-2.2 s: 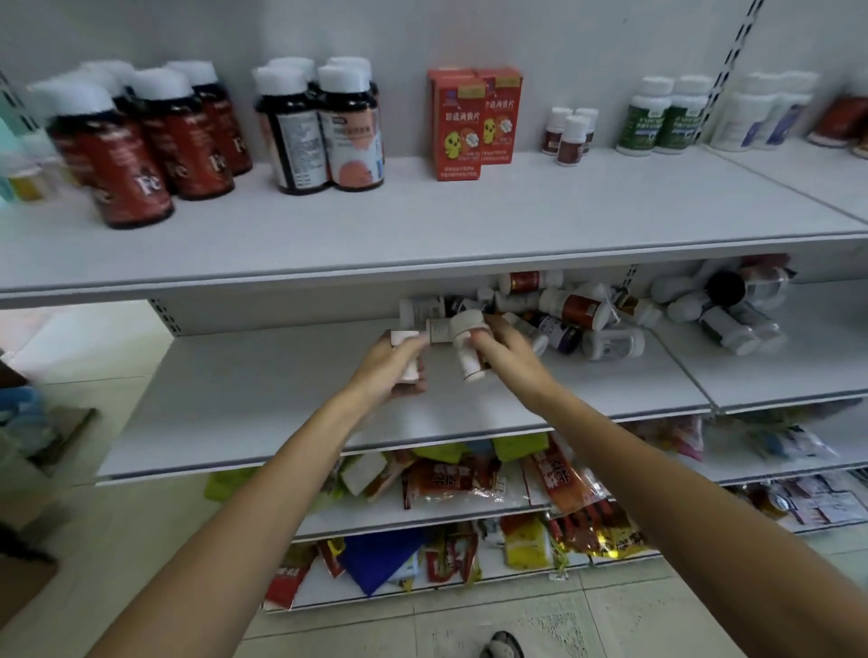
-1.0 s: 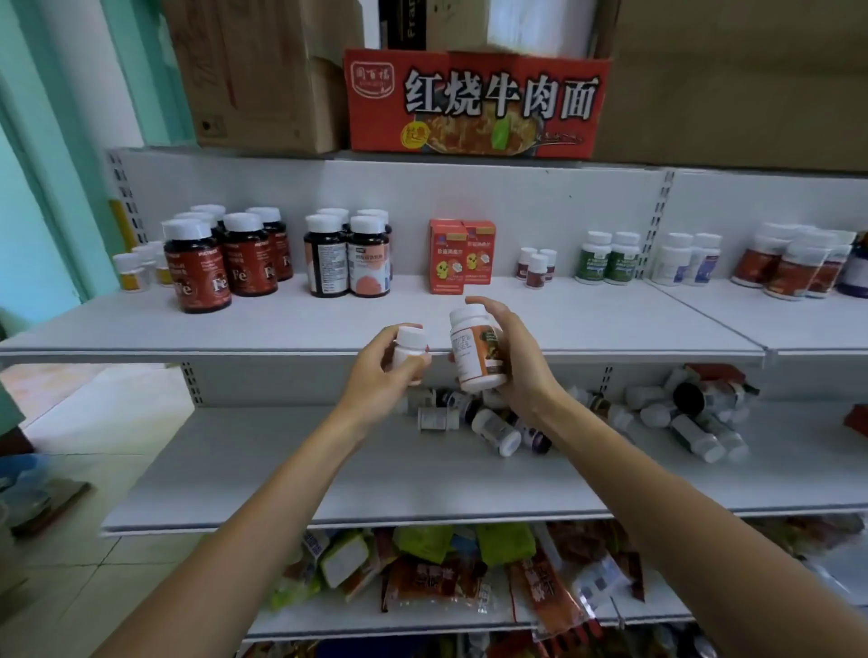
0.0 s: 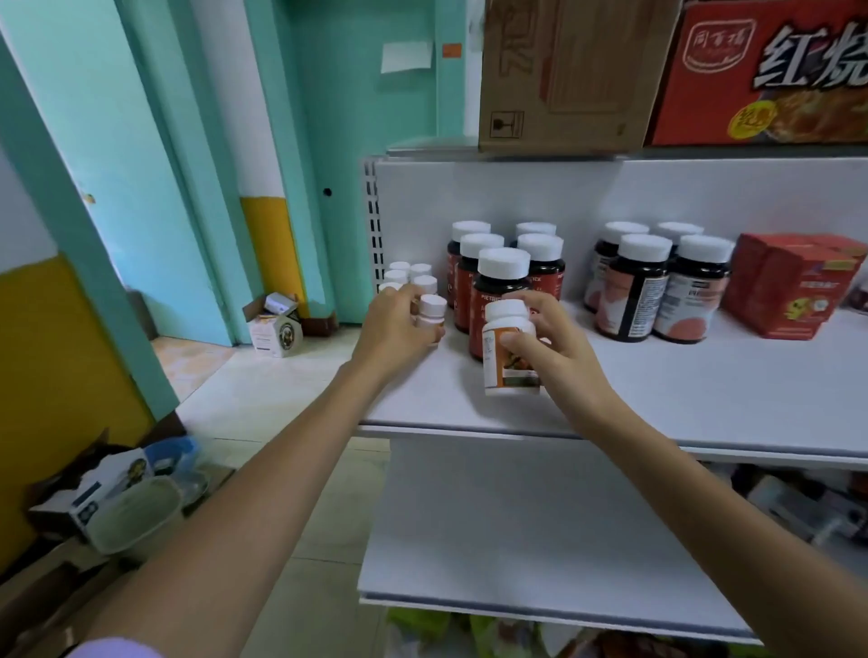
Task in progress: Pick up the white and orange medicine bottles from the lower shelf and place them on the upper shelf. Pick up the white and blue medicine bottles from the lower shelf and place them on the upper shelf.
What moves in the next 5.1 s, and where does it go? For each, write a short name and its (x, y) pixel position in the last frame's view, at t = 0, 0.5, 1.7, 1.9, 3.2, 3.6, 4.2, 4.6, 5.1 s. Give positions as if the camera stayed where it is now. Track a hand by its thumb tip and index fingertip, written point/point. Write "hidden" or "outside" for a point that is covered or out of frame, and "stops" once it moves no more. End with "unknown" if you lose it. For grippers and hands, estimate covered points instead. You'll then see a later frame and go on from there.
white bottle with orange label: (510, 347) (536, 350) hidden hidden outside outside outside stops
right hand: (499, 332)/(502, 303) (522, 339)/(530, 299) unknown

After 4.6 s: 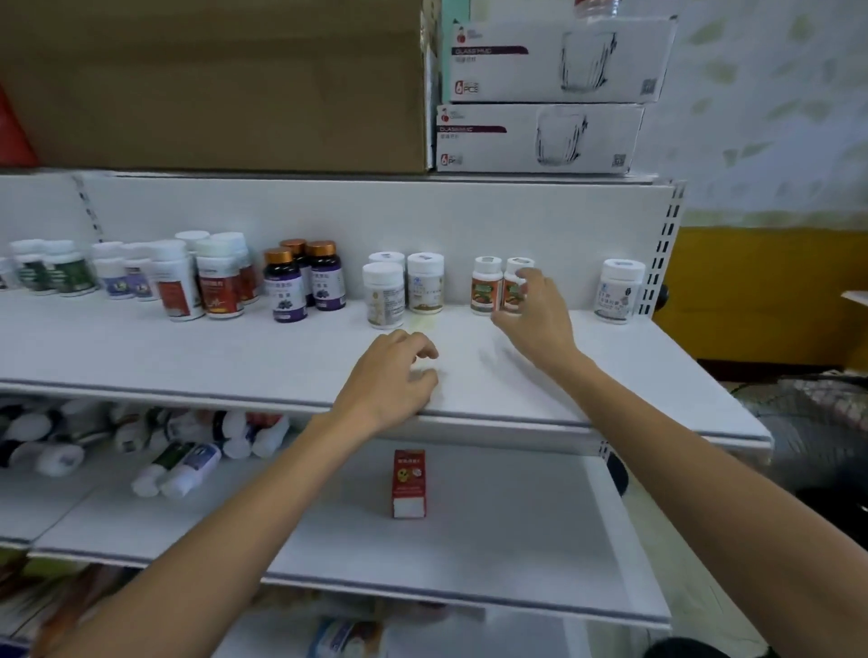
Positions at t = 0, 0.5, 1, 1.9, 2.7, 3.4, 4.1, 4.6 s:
white bottle with blue label: (191, 469) (191, 469) (191, 469) (197, 465) (151, 484) outside outside outside
small white bottle with maroon label: hidden (305, 434) (305, 434) (317, 423) (213, 467) (3, 475) outside outside
left hand: (432, 363)/(438, 347) (215, 543)/(228, 509) (169, 560)/(181, 534) (198, 494)/(176, 472) (146, 479)/(141, 468) outside outside outside
right hand: (494, 312)/(514, 276) (297, 466)/(308, 421) (281, 519)/(288, 490) (308, 430)/(328, 430) (206, 475)/(219, 456) (15, 474)/(12, 453) outside outside

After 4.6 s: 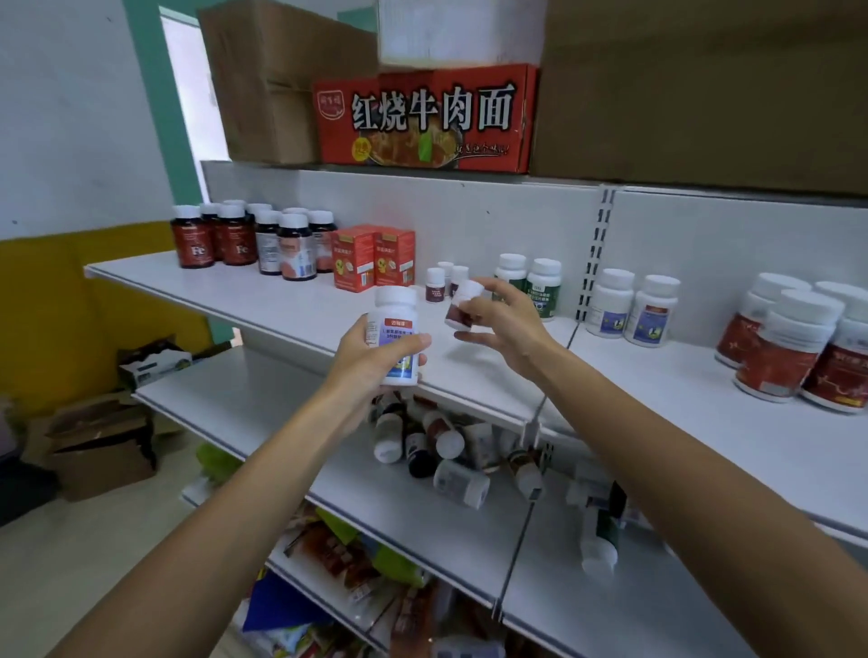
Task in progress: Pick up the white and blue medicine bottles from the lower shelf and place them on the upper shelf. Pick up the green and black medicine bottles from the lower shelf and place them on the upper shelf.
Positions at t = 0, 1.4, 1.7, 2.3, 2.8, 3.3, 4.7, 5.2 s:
white bottle with blue label: (395, 335) (554, 313) (613, 336) (607, 315) stops
small white bottle with maroon label: (464, 305) (450, 288) stops
white bottle with green label: (598, 539) (598, 539) (598, 539) (598, 539) (598, 539) (598, 539) (578, 551) (406, 508)
dark bottle with pink and white label: (658, 506) (658, 506) (658, 506) (658, 506) (658, 506) (658, 506) (648, 524) (518, 511)
left hand: (429, 334)/(413, 326) (566, 323)/(548, 314) (588, 380)/(583, 357) (583, 379)/(581, 361) (558, 382)/(570, 375) (533, 554)/(550, 544) (587, 576)/(572, 541) (406, 486)/(423, 514)
right hand: (460, 306)/(462, 289) (539, 300)/(556, 278) (597, 324)/(625, 296) (585, 316)/(618, 280) (624, 360)/(650, 319) (666, 567)/(680, 554) (657, 513)/(689, 502) (512, 501)/(543, 468)

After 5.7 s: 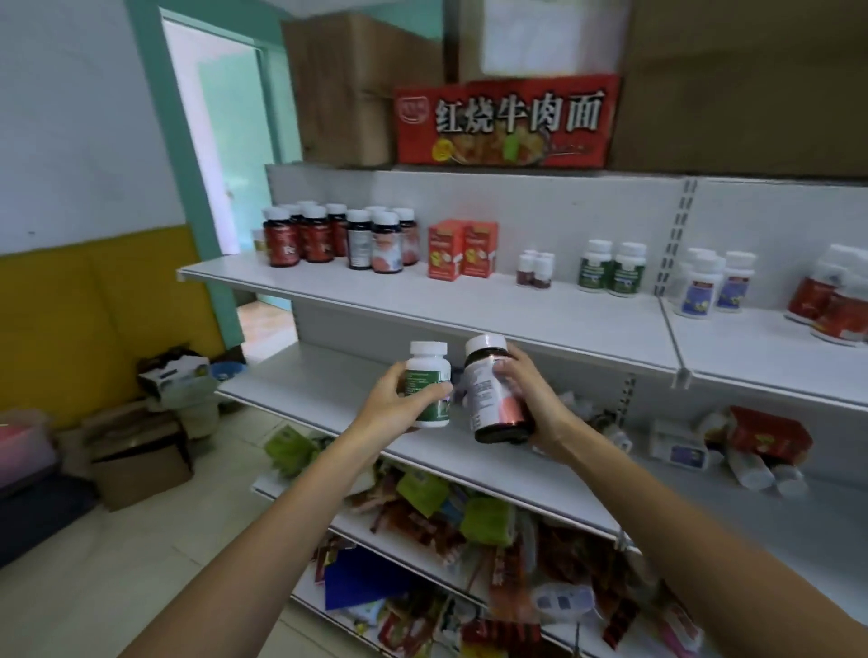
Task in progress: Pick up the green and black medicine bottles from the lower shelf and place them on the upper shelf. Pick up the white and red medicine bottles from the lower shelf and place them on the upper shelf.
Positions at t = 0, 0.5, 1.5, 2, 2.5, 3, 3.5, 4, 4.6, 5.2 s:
white bottle with green label: (429, 384) (322, 342) (288, 270) (360, 253) (540, 292) (604, 283) (602, 275) stops
dark bottle with pink and white label: (495, 389) (389, 312) (344, 247) stops
left hand: (448, 383)/(434, 367) (341, 337)/(327, 322) (297, 279)/(285, 257) (357, 263)/(345, 242) (526, 313)/(529, 274) (567, 323)/(568, 314) (555, 314)/(559, 307) (527, 366)/(538, 358) (498, 462)/(510, 454) (532, 438)/(534, 426)
right hand: (489, 368)/(485, 348) (380, 299)/(392, 270) (329, 251)/(355, 230) (378, 231)/(372, 242) (510, 281)/(542, 270) (585, 281)/(605, 252) (583, 287)/(611, 241) (594, 313)/(622, 277) (567, 473)/(578, 451) (560, 428)/(556, 419)

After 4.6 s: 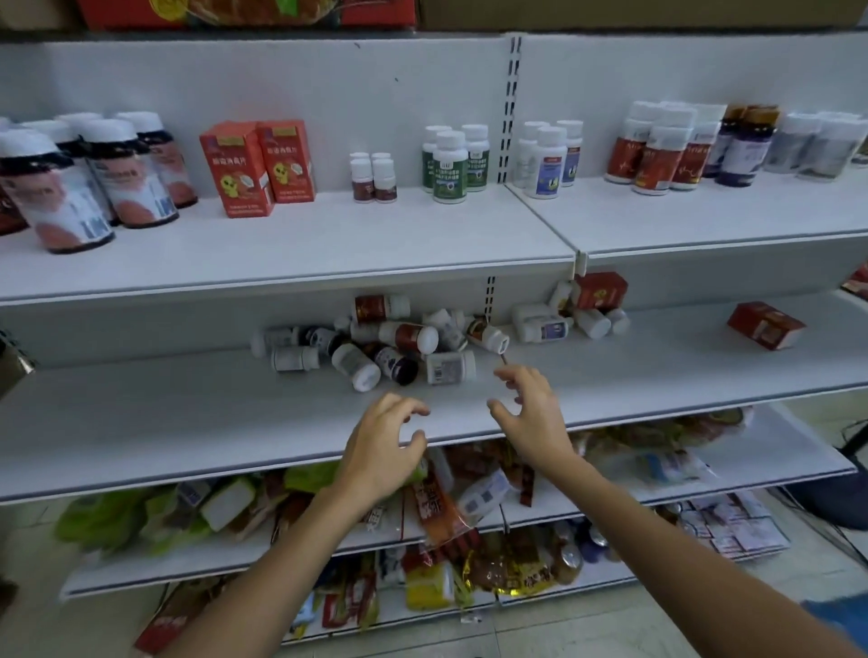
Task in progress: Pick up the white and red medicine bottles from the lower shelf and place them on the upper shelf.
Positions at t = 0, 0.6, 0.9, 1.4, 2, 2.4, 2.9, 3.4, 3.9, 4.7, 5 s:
wide white jar with gold-trimmed label: (450, 368) (450, 368) (450, 368) (431, 414) (363, 408) (327, 423) (315, 332) (472, 252) (706, 202) (656, 182) (647, 182)
white bottle with red label: (408, 338) (408, 338) (408, 338) (408, 338) (406, 358) (408, 389) (446, 326) (597, 239) (847, 186) (707, 159) (703, 161)
left hand: (422, 424)/(430, 408) (429, 373)/(425, 359) (425, 364)/(410, 357) (455, 389)/(428, 376) (384, 397)/(364, 388) (324, 403)/(340, 405) (322, 314)/(346, 320) (495, 226)/(497, 236) (754, 188)/(733, 184) (702, 168)/(676, 166) (683, 173)/(666, 164)
right hand: (491, 400)/(494, 373) (450, 351)/(442, 343) (422, 354)/(419, 333) (434, 346)/(438, 343) (405, 378)/(410, 346) (413, 405)/(407, 401) (414, 335)/(417, 326) (565, 240)/(569, 220) (829, 175)/(813, 162) (682, 170)/(686, 165) (684, 167)/(700, 142)

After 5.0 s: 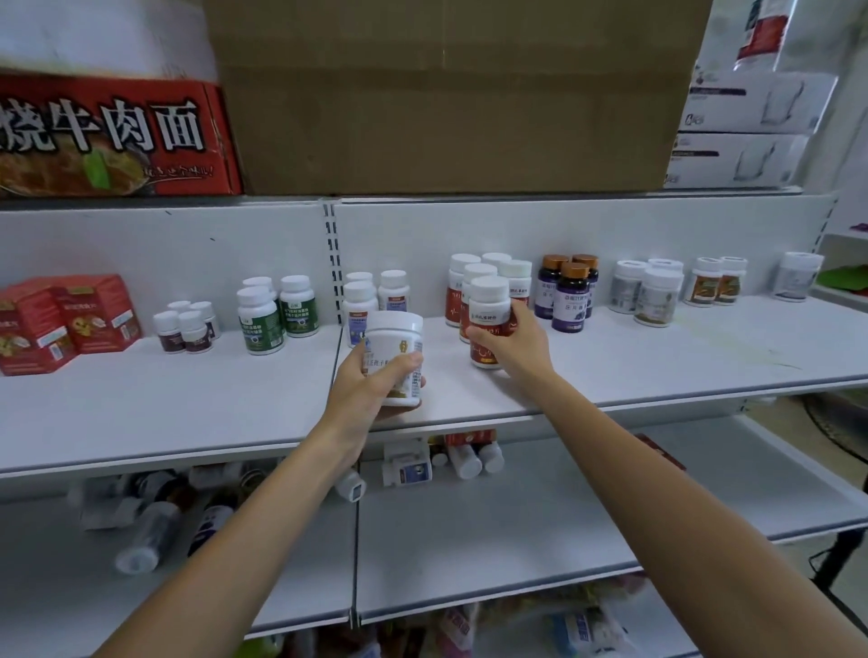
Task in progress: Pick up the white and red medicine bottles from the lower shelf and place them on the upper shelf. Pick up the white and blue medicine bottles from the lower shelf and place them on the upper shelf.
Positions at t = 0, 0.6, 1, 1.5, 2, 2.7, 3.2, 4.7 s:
wide white jar with gold-trimmed label: (393, 360) (459, 340) (585, 312) (725, 299) (701, 299) (692, 297) stops
white bottle with blue label: (408, 472) (408, 472) (408, 472) (408, 472) (408, 472) (408, 472) (408, 472) (403, 492)
left hand: (420, 354)/(410, 342) (496, 357)/(464, 325) (618, 322)/(582, 296) (735, 339)/(687, 320) (736, 358)/(700, 344) (677, 430)/(666, 411) (504, 620)/(494, 587) (409, 504)/(388, 475)
right hand: (468, 330)/(491, 303) (474, 342)/(487, 326) (617, 270)/(595, 288) (724, 298)/(734, 272) (695, 304)/(704, 271) (696, 351)/(697, 323) (574, 534)/(567, 501) (427, 470)/(425, 458)

